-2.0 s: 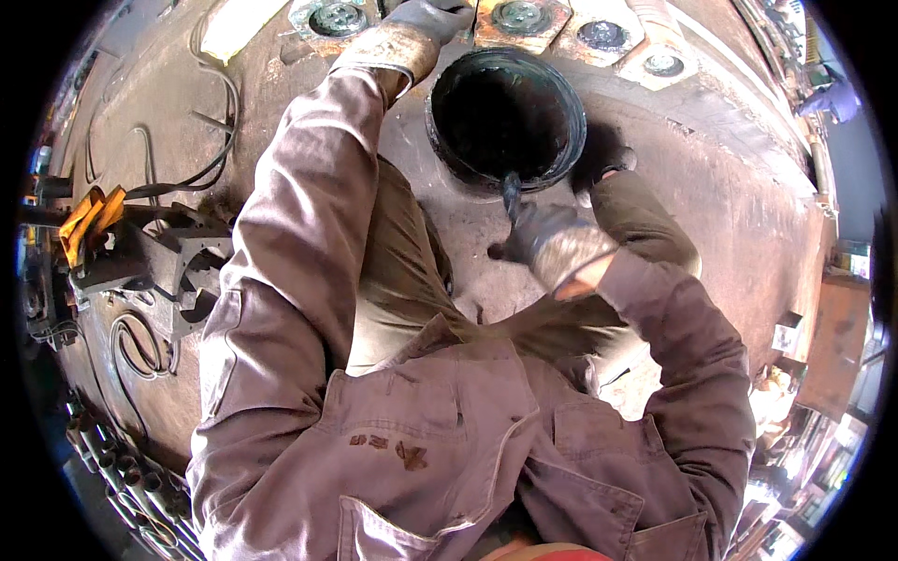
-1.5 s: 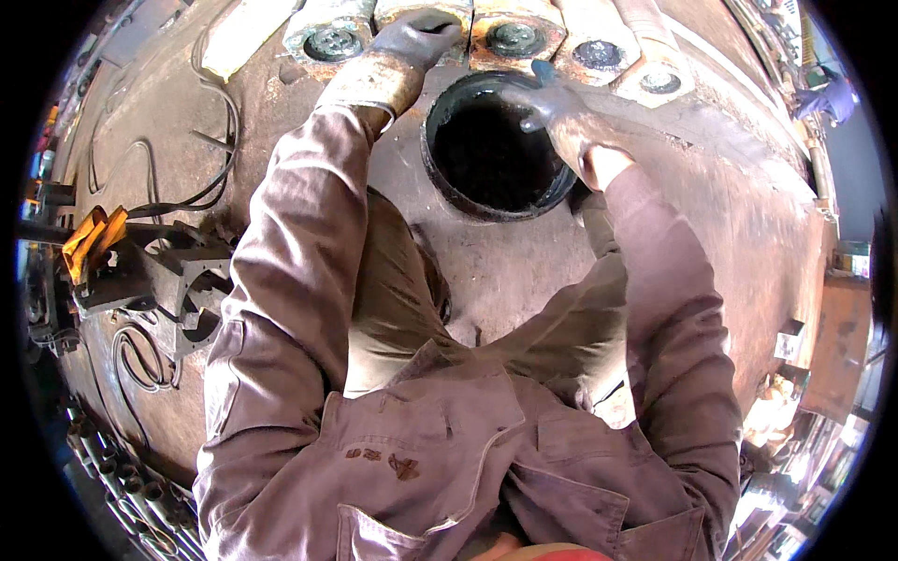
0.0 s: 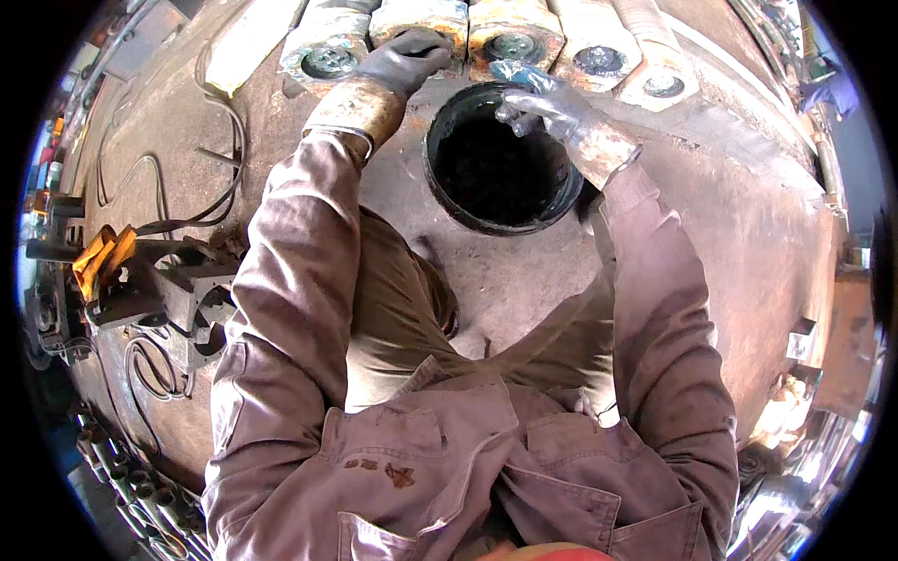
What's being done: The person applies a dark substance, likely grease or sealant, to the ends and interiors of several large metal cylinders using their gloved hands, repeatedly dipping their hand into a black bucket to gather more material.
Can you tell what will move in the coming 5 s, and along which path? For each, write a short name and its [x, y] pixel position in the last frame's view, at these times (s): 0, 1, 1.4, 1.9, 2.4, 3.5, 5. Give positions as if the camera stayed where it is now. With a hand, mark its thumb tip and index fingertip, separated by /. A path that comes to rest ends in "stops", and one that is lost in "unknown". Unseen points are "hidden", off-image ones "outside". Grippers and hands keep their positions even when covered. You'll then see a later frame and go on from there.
left hand: [451, 58]/[449, 43] [420, 52]/[415, 41] [399, 55]/[396, 41] [432, 48]/[430, 39] [434, 52]/[439, 41] [445, 49]/[441, 37] [437, 40]/[436, 32]
right hand: [511, 100]/[506, 87] [465, 241]/[461, 228] [461, 138]/[504, 125] [532, 113]/[527, 106] [527, 104]/[534, 102] [485, 288]/[511, 250] [509, 192]/[484, 134]

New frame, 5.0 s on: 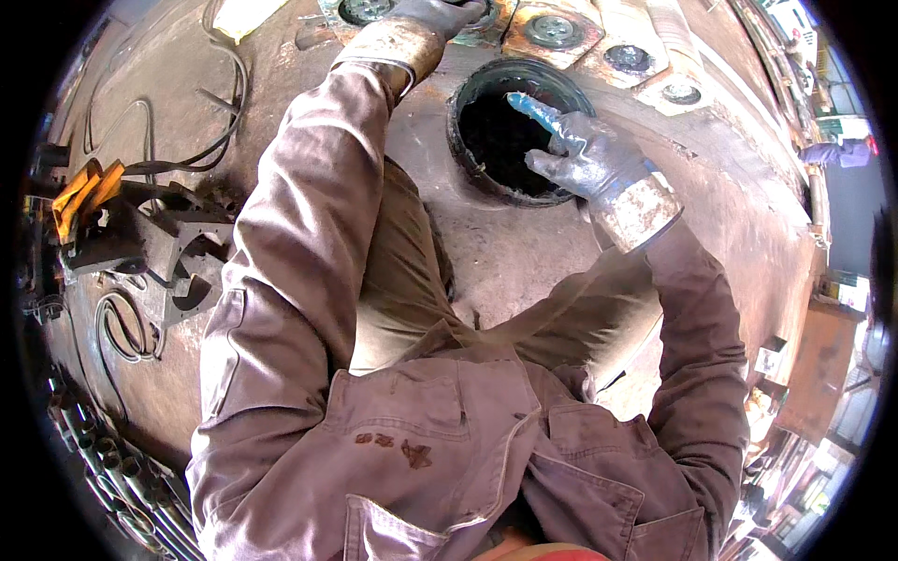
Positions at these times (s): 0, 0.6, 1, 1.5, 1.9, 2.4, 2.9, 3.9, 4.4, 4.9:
black grease bucket: [521, 133] [521, 133] [521, 133] [521, 133] [521, 133] [521, 133] [531, 137] [597, 152] stops
left hand: [482, 9]/[481, 2] [469, 14]/[466, 7] [466, 26]/[462, 16] [490, 19]/[485, 10] [483, 28]/[486, 16] [480, 38]/[480, 29] [481, 20]/[478, 11] outside [639, 6]/outside [693, 50]/[669, 6]
right hand: [540, 163]/[524, 103] [598, 123]/[607, 113] [581, 98]/[580, 97] [523, 31]/[526, 31] [508, 23]/[507, 32] [539, 84]/[542, 75] [580, 101]/[586, 83] [732, 137]/[723, 120] [792, 142]/[782, 115] [655, 110]/[683, 82]

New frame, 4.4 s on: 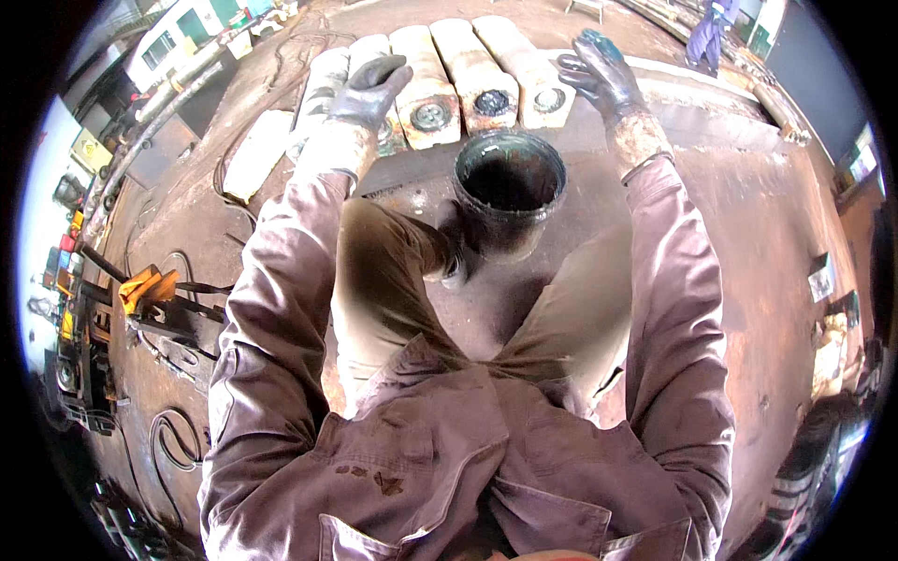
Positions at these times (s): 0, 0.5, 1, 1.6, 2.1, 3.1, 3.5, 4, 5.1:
left hand: [411, 74]/[402, 60] [476, 66]/[460, 52] [482, 98]/[474, 85] [455, 100]/[451, 94] [466, 106]/[462, 100] [496, 109]/[499, 105] [499, 113]/[499, 109] [498, 114]/[496, 110] [436, 104]/[434, 99]
right hand: [587, 50]/[584, 43] [512, 124]/[530, 91] [519, 138]/[518, 123] [508, 147]/[510, 139] [529, 133]/[533, 129] [520, 250]/[542, 245] [544, 209]/[548, 202] [584, 231]/[583, 215] [484, 100]/[484, 98]

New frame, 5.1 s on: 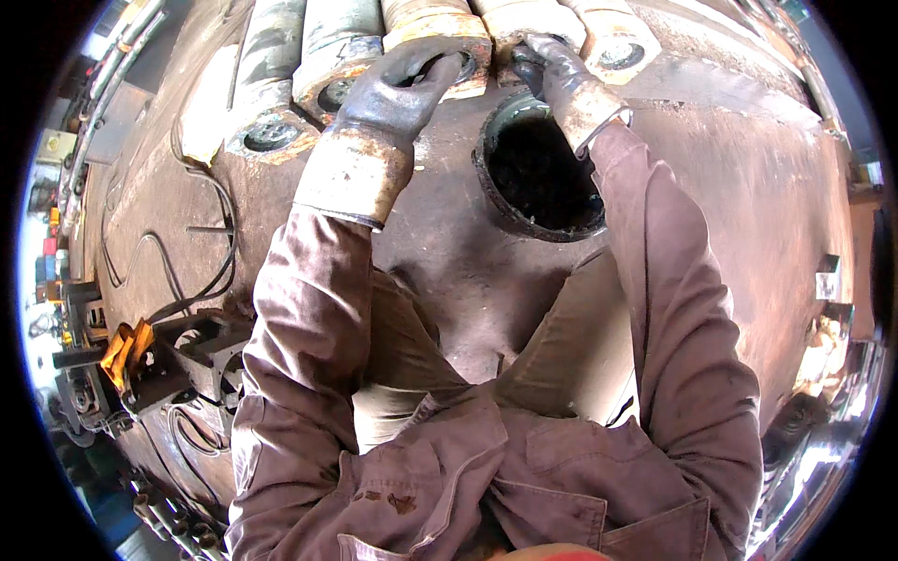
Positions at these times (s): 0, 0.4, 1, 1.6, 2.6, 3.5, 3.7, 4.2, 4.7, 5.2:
left hand: [463, 64]/[457, 49] [484, 73]/[483, 56] [497, 83]/[494, 67] [499, 88]/[495, 73] [498, 87]/[494, 73] [534, 72]/[530, 56] [546, 76]/[542, 61] [519, 52]/[518, 42] [443, 48]/[438, 31] [459, 45]/[454, 33]
right hand: [527, 40]/[524, 34] [517, 57]/[512, 50] [536, 71]/[540, 58] [534, 82]/[538, 70] [561, 120]/[564, 105] [612, 121]/[608, 121] [619, 139]/[610, 143] [590, 138]/[590, 145] [480, 203]/[502, 196] [513, 214]/[521, 203]

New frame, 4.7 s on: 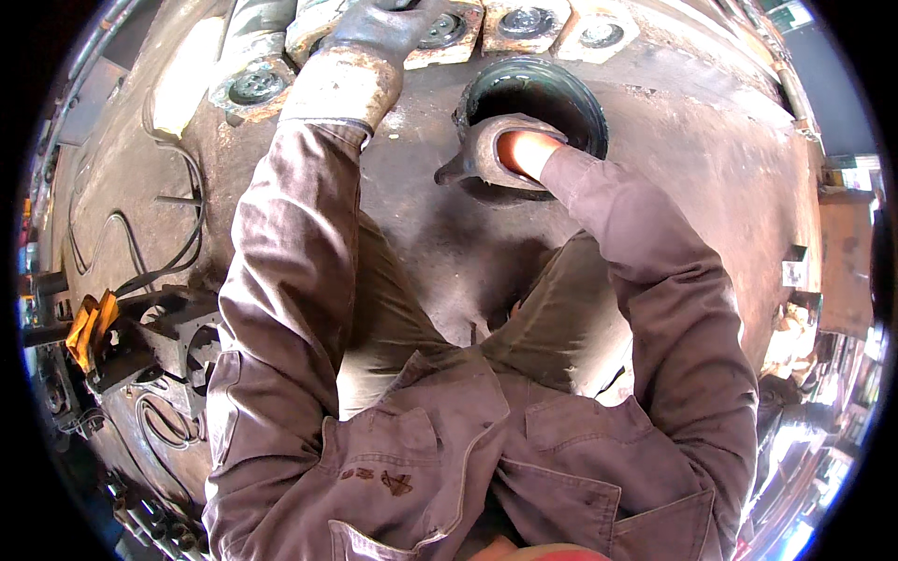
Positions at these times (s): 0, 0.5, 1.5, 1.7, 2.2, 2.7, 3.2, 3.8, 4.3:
left hand: [456, 4]/outside [469, 6]/outside [488, 13]/[483, 3] [489, 18]/[489, 5] [495, 29]/[491, 12] [502, 31]/[501, 17] [505, 36]/[504, 22] stops
right hand: [470, 157]/[490, 154] [505, 163]/[510, 158] [518, 54]/[504, 46] [508, 55]/[491, 39] [532, 66]/[503, 33] [528, 51]/[518, 27] [519, 50]/[521, 28] [506, 54]/[522, 35] [506, 50]/[519, 34]

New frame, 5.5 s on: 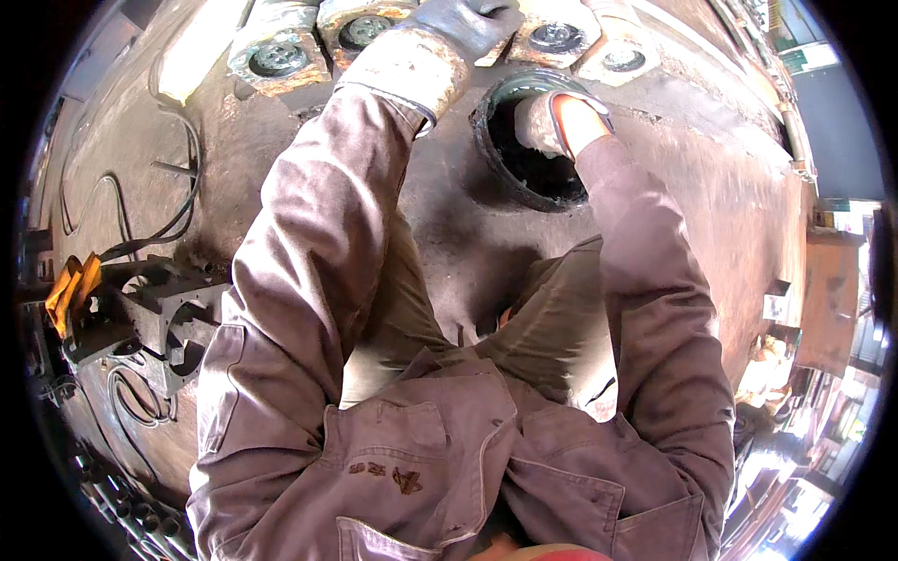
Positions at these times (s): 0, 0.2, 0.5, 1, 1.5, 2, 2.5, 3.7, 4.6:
left hand: [521, 23]/[519, 9] [533, 15]/[522, 4] [518, 14]/[516, 6] [515, 20]/[514, 11] [518, 21]/[516, 13] [505, 12]/[506, 1] [515, 26]/[511, 13] [514, 40]/[515, 24] [521, 41]/[519, 26]
right hand: [545, 142]/[546, 137] [519, 135]/[528, 132] [524, 131]/[534, 129] [551, 116]/[549, 126] [561, 109]/[564, 108] [502, 117]/[495, 108] [529, 43]/[520, 45] [548, 25]/[531, 23] [522, 67]/[537, 44]

